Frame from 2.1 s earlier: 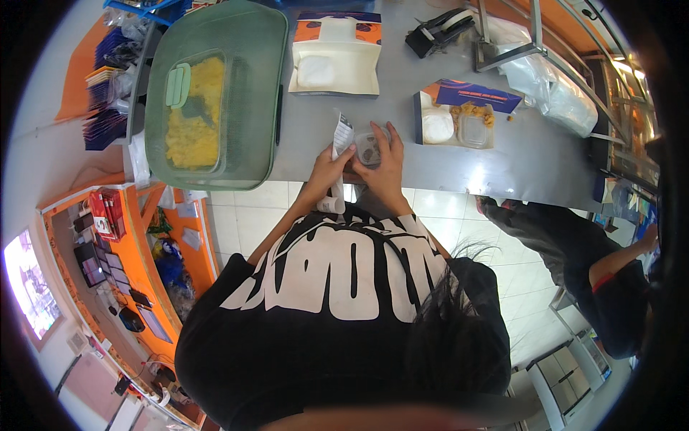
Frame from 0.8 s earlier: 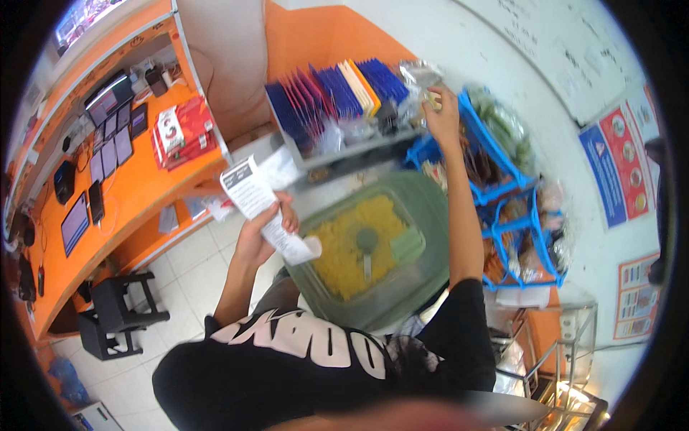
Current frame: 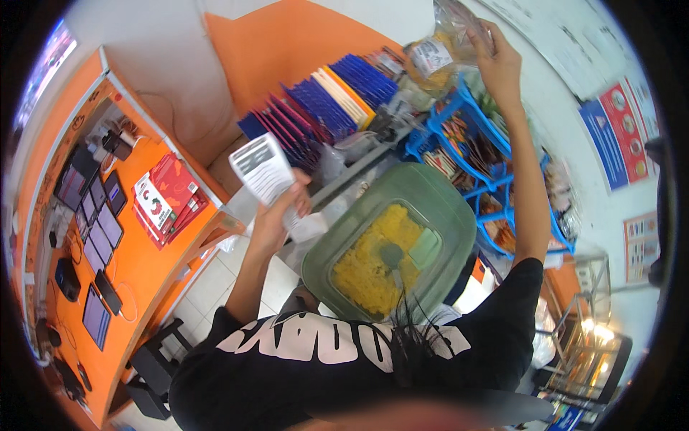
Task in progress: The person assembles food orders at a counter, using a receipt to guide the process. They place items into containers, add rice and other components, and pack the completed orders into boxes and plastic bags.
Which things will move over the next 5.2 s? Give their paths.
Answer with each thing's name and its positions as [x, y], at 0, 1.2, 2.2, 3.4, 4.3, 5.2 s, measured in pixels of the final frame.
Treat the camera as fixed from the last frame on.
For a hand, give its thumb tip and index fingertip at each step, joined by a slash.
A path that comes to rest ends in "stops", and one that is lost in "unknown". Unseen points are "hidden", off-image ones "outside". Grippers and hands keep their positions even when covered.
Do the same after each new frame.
long white paper receipt: [274, 185] [437, 315] [431, 338] [484, 377] [475, 427] [520, 416]
clear plastic bag of yellow crumbs: [439, 54] [433, 349] [449, 345] outside outside outside
left hand: [296, 185]/[305, 180] [446, 321]/[441, 307] [429, 335]/[428, 338] [508, 369]/[512, 363] [494, 416]/[493, 418] [509, 423]/[515, 419]
right hand: [472, 31]/[477, 23] [436, 344]/[439, 347] [454, 348]/[459, 354] outside outside outside

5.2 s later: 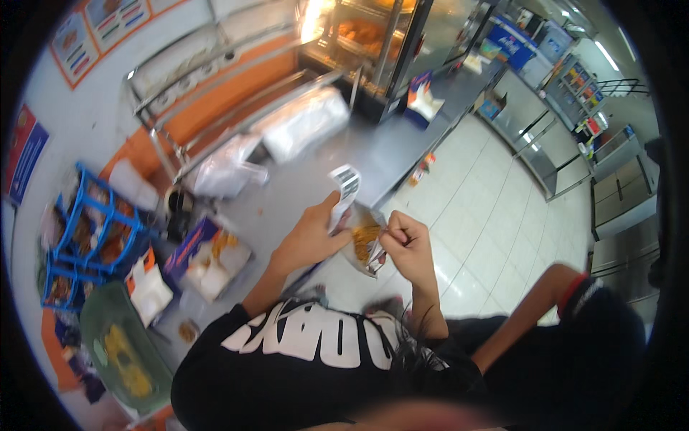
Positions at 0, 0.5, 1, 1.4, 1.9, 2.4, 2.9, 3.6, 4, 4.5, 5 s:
long white paper receipt: [342, 199] [316, 133] [322, 153] [304, 152] [301, 142] [395, 192] [431, 255] [338, 205] [236, 266] [134, 298] [112, 296]
clear plastic bag of yellow crumbs: [365, 241] [331, 143] [338, 163] [327, 170] [324, 160] [412, 184] [431, 228] [358, 190] [256, 249] [154, 290] [123, 302]
lime green measuring spoon: hidden hidden hidden hidden hidden hidden outside [393, 116] [252, 198] [153, 271] [129, 266]
left hand: [348, 229]/[344, 213] [319, 138]/[321, 126] [319, 162]/[316, 149] [308, 161]/[302, 154] [304, 150]/[294, 146] [414, 198]/[393, 196] [437, 254]/[420, 264] [346, 199]/[327, 185] [241, 264]/[219, 257] [145, 307]/[126, 305] [115, 307]/[103, 294]
right hand: [380, 235]/[400, 243] [424, 73]/[425, 70] outside outside outside outside outside [391, 105]/[370, 102] [247, 205]/[238, 201] [157, 284]/[146, 281] [123, 273]/[122, 259]

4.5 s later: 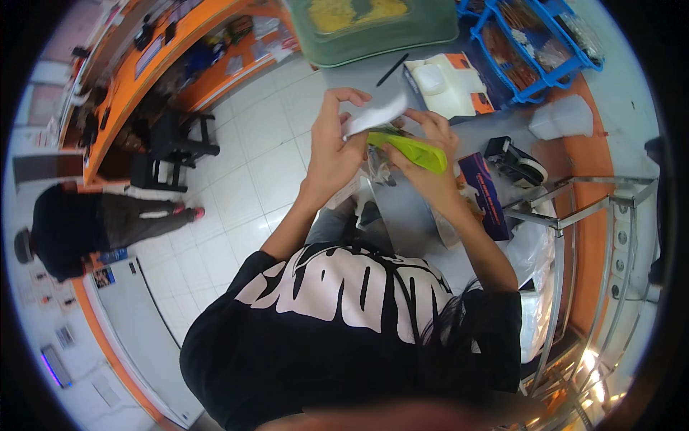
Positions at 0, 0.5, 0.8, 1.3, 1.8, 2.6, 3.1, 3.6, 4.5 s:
long white paper receipt: [371, 116] [379, 54] [369, 32] [367, 31] [341, 23] [340, 24] [357, 31] [363, 25] [349, 18]
clear plastic bag of yellow crumbs: [379, 159] [369, 74] [360, 47] [361, 50] [354, 44] [356, 43] [363, 51] [362, 48] [358, 44]
lime green measuring spoon: [407, 149] [421, 99] [411, 89] [417, 120] [407, 176] [410, 176] [418, 103] [370, 64] [430, 150]
left hand: [358, 130]/[360, 103] [362, 53]/[382, 37] [358, 35]/[374, 22] [359, 36]/[378, 26] [353, 25]/[368, 14] [354, 23]/[367, 13] [372, 34]/[381, 23] [375, 29]/[381, 20] [369, 20]/[374, 13]
right hand: [389, 152]/[396, 131] [411, 89]/[431, 81] [411, 79]/[437, 82] [424, 119]/[453, 126] [408, 175]/[416, 180] [411, 177]/[418, 181] [424, 113]/[438, 115] [364, 60]/[373, 52] [422, 148]/[427, 156]

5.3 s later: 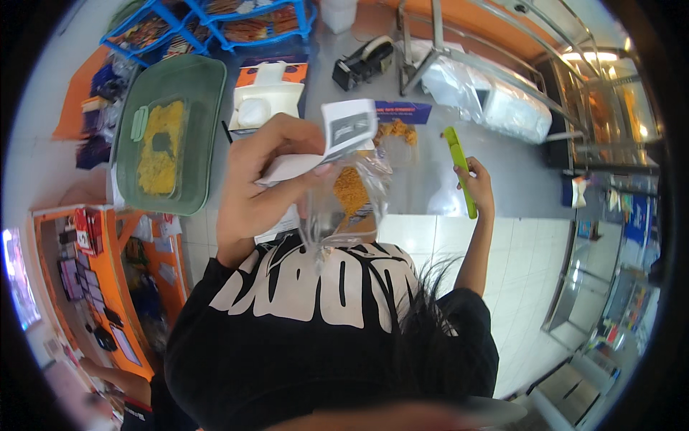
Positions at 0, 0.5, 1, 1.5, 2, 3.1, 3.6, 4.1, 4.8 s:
long white paper receipt: [318, 149] [91, 159] [101, 235] [84, 133] [88, 46] [97, 55] [122, 8] [86, 50] [265, 178]
small clear plastic lid: [315, 149] [315, 149] [315, 149] [315, 149] [315, 149] [315, 149] [315, 149] [315, 149] [293, 159]
clear plastic bag of yellow crumbs: [348, 196] [148, 186] [182, 225] [115, 95] [97, 27] [116, 45] hidden hidden hidden
lime green measuring spoon: [462, 171] [638, 198] hidden hidden hidden hidden hidden hidden hidden
left hand: [321, 167]/[316, 145] [106, 179]/[95, 159] [107, 222]/[84, 216] [57, 82]/[47, 76] unknown
right hand: [457, 166]/[458, 167] [634, 198]/[640, 190] unknown

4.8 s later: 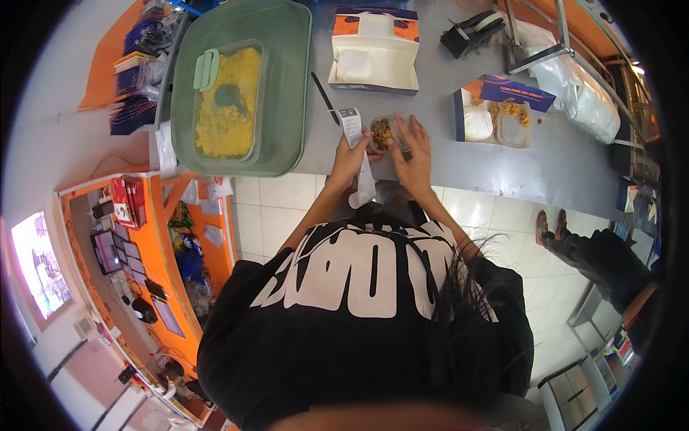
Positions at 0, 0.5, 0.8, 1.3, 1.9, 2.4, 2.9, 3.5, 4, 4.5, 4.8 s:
long white paper receipt: [358, 153] [361, 153] [362, 153] [367, 154] [372, 155] [317, 101] [333, 85] [348, 80] [364, 108] [353, 108] [349, 103]
small clear cup of brown condiment: [381, 134] [392, 135] [387, 133] [399, 133] [403, 138] [397, 61] [401, 73] stops
small clear plastic lid: [399, 133] [394, 131] [388, 129] [400, 129] [403, 134] [395, 57] [400, 70] stops
left hand: [366, 132]/[366, 131] [374, 134]/[372, 130] [375, 135]/[376, 130] [383, 139]/[380, 133] [389, 143]/[386, 141] [323, 77]/[328, 75] [331, 56]/[350, 58] [338, 33]/[368, 36] [345, 31]/[376, 22] [325, 25]/[357, 8] [339, 93]/[381, 93]
right hand: [392, 141]/[395, 119] [377, 148]/[376, 128] [380, 130]/[384, 114] [392, 128]/[400, 111] [401, 121]/[404, 107] [390, 73]/[400, 48] [394, 82]/[405, 52] [351, 117]/[353, 109] [370, 158]/[367, 154] [367, 174]/[360, 161] [365, 165]/[357, 154]

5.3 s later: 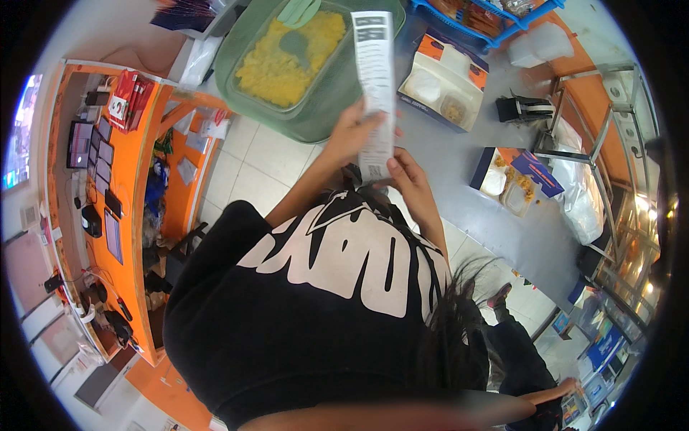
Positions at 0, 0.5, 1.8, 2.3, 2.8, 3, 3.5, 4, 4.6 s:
long white paper receipt: [376, 97] [375, 130] [388, 137] stops
black pen: [389, 118] [392, 133] [416, 139] [423, 140] [419, 154] [415, 153] [421, 154] [416, 154] [411, 152]
left hand: [385, 109]/[392, 100] [377, 141]/[375, 117] [376, 159]/[391, 120] stops
right hand: [390, 158]/[385, 149] [391, 144]/[403, 142] [392, 119]/[397, 131] [409, 117]/[408, 129] [410, 128]/[408, 141] [404, 128]/[404, 142] [411, 129]/[409, 142] [404, 129]/[404, 143] [393, 131]/[399, 143]

